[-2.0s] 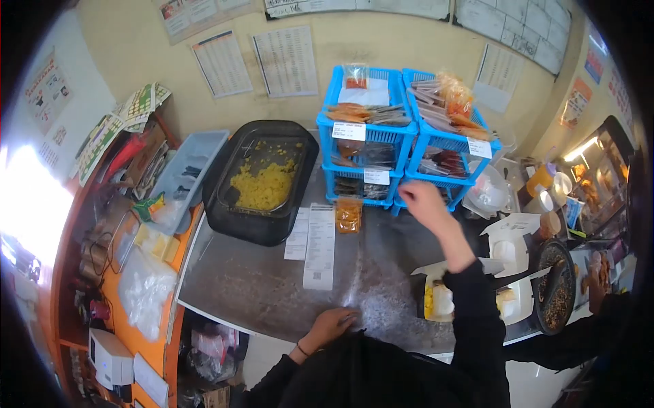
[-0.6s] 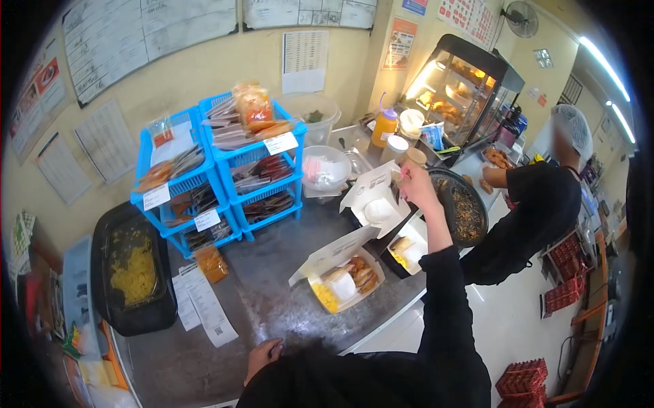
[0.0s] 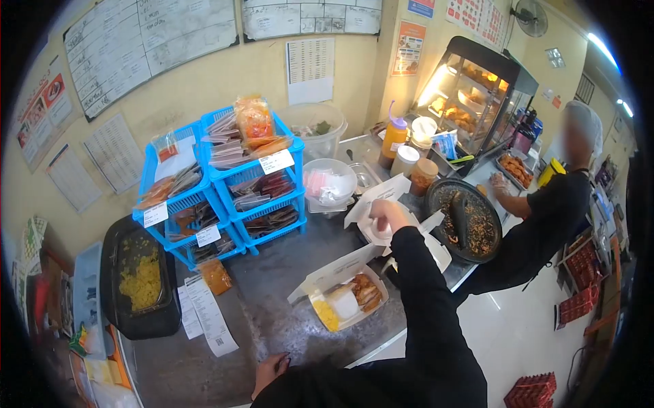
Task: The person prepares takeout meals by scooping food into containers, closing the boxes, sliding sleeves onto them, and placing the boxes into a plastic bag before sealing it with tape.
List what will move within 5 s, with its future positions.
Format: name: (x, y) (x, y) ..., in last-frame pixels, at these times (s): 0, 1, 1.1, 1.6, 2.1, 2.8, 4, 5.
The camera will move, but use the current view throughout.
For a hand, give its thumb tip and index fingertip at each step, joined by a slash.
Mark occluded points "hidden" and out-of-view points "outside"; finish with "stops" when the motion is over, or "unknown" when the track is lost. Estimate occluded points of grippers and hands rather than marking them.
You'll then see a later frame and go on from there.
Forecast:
clear packet of green garnish: hidden hidden hidden hidden hidden hidden (355, 257) (293, 322)
left hand: (288, 361)/(286, 355) (285, 361)/(285, 353) (297, 352)/(293, 342) (323, 316)/(306, 306) (246, 361)/(244, 357) (252, 345)/(252, 342) (341, 264)/(336, 246) (311, 327)/(284, 310)
right hand: (374, 219)/(377, 221) (303, 379)/(306, 373) (312, 366)/(316, 360) (331, 157)/(330, 153) (311, 126)/(314, 118) (321, 126)/(323, 120) (360, 247)/(366, 239) (372, 302)/(373, 300)

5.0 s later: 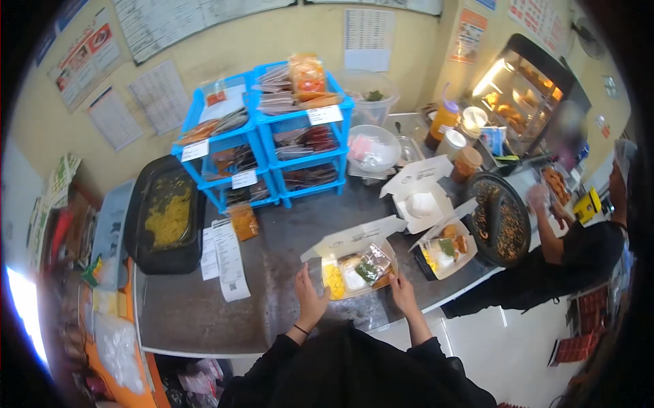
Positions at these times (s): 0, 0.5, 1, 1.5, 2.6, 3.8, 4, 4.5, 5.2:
orange Mang Katsu meal box: (358, 268) (299, 279) (301, 281) (301, 281) (299, 283) (306, 290) (302, 292) (303, 290) (280, 283)
left hand: (326, 288)/(304, 265) (238, 304)/(229, 292) (237, 307)/(231, 292) (232, 307)/(227, 293) (288, 302)/(263, 277) (280, 292)/(260, 272) (287, 318)/(285, 289) (283, 316)/(280, 290) (211, 278)/(198, 272)
right hand: (391, 276)/(393, 275) (274, 309)/(275, 306) (230, 264)/(231, 264) (219, 247)/(220, 246) (315, 287)/(334, 257) (321, 295)/(337, 276) (310, 320)/(306, 293) (315, 318)/(305, 304) (243, 301)/(240, 286)

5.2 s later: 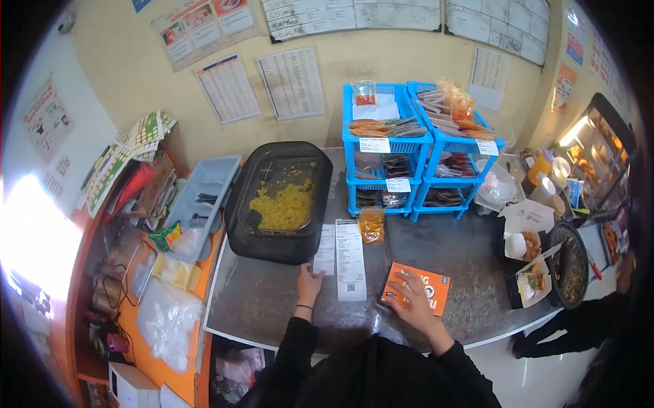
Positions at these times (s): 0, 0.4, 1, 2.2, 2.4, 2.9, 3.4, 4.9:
long printed receipt: (350, 260) (350, 260) (350, 260) (350, 260) (350, 260) (350, 260) (350, 260) (346, 283)
white sticker label strip: (325, 251) (324, 250) (347, 298) (369, 325) (341, 319) (365, 285) (370, 299) (322, 308)
left hand: (326, 275)/(311, 266) (326, 266)/(312, 260) (347, 319)/(334, 314) (361, 317)/(359, 317) (341, 301)/(336, 306) (362, 267)/(365, 262) (357, 286)/(365, 281) (319, 314)/(322, 292)
right hand: (389, 301)/(391, 286) (368, 303)/(366, 290) (351, 302)/(362, 291) (387, 317)/(384, 315) (411, 306)/(410, 304) (418, 304)/(422, 304) (415, 297)/(424, 293) (352, 288)/(349, 270)

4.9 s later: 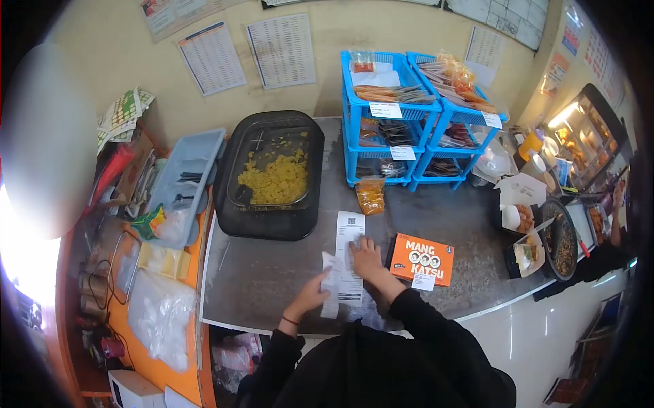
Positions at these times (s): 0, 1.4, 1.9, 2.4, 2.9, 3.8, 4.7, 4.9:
orange Mang Katsu meal box: (421, 259) (421, 259) (421, 259) (421, 259) (421, 259) (425, 258) (420, 232) (420, 232)
long printed receipt: (349, 257) (352, 242) stops
white sticker label strip: (329, 286) (335, 229) (327, 224) (326, 219) (330, 276) (317, 282) stops
small white order sticker: (424, 279) (424, 279) (424, 279) (424, 279) (424, 279) (420, 274) (429, 246) (429, 246)
orange sauce packet: hidden (365, 200) (365, 201) (347, 197) stops
left hand: (327, 293)/(327, 269) (349, 248)/(336, 237) (340, 249)/(330, 234) (340, 244)/(328, 224) (339, 292)/(325, 268) (407, 281)/(419, 255) (413, 265)/(418, 236) (416, 260)/(415, 228)
right hand: (356, 262)/(352, 243) (371, 193)/(381, 180) (371, 193)/(372, 192) (354, 189)/(355, 184) (362, 294)/(364, 283) (427, 282)/(428, 275) (514, 265)/(520, 262) (506, 267)/(507, 269)

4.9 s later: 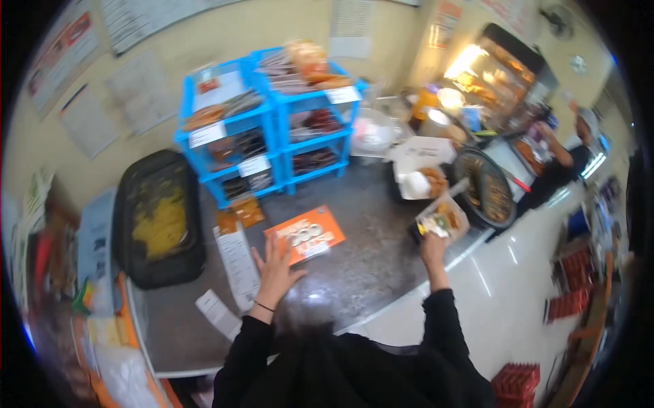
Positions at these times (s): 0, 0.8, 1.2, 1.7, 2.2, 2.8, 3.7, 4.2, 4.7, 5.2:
orange Mang Katsu meal box: (441, 222) (312, 283) (336, 280) (333, 282) (334, 283) (335, 285) (335, 281) (323, 276) stops
white sticker label strip: (219, 314) (219, 314) (219, 314) (219, 314) (219, 314) (219, 314) (219, 314) (219, 314) (226, 326) (230, 326)
left hand: (303, 270)/(288, 239) (279, 279)/(267, 261) (324, 296)/(308, 276) (314, 290)/(290, 268) (314, 292)/(294, 270) (310, 283)/(301, 272) (324, 310)/(327, 291) (263, 313)/(236, 299) (236, 333)/(208, 313) (233, 331)/(231, 325)
right hand: (423, 240)/(424, 241) (336, 252)/(344, 234) (361, 272)/(365, 249) (361, 280)/(364, 259) (364, 281)/(365, 266) (369, 285)/(365, 271) (355, 308)/(346, 292) (346, 301)/(335, 287) (234, 321)/(226, 306) (242, 325)/(237, 319)

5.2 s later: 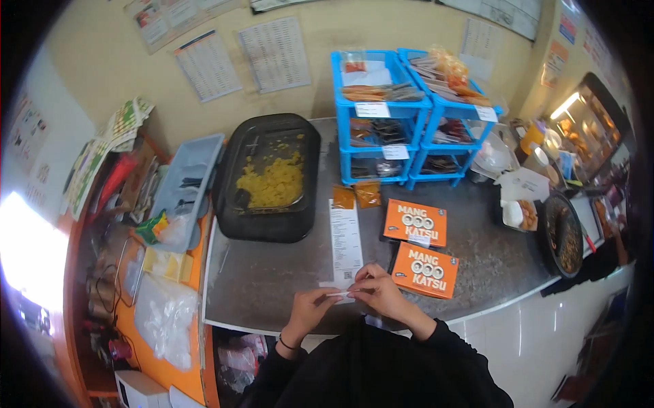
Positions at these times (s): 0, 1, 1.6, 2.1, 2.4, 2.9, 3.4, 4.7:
orange Mang Katsu meal box: (425, 270) (425, 270) (426, 269) (426, 271) (432, 275) (421, 210) (419, 210) (422, 205)
open meal box with rice and chicken: (520, 207) (520, 207) (520, 207) (520, 207) (520, 207) (520, 207) (520, 207) (459, 291)
white sticker label strip: (337, 293) (319, 262) (314, 261) stops
small white order sticker: hidden (420, 288) (424, 288) (422, 283) (434, 290) (424, 227) (419, 235) (424, 221)
left hand: (337, 299)/(336, 292) (323, 264)/(318, 252) (408, 290)/(421, 271) (408, 294)/(415, 259) (364, 275)/(343, 249) (355, 268)/(340, 248) (405, 242)/(412, 215) (429, 289)/(428, 279)
right hand: (353, 294)/(350, 288) (427, 284)/(425, 282) (428, 293)/(431, 283) (419, 291)/(423, 262) (435, 301)/(431, 259) (431, 239)/(419, 194) (427, 245)/(428, 214) (500, 288)/(499, 285)

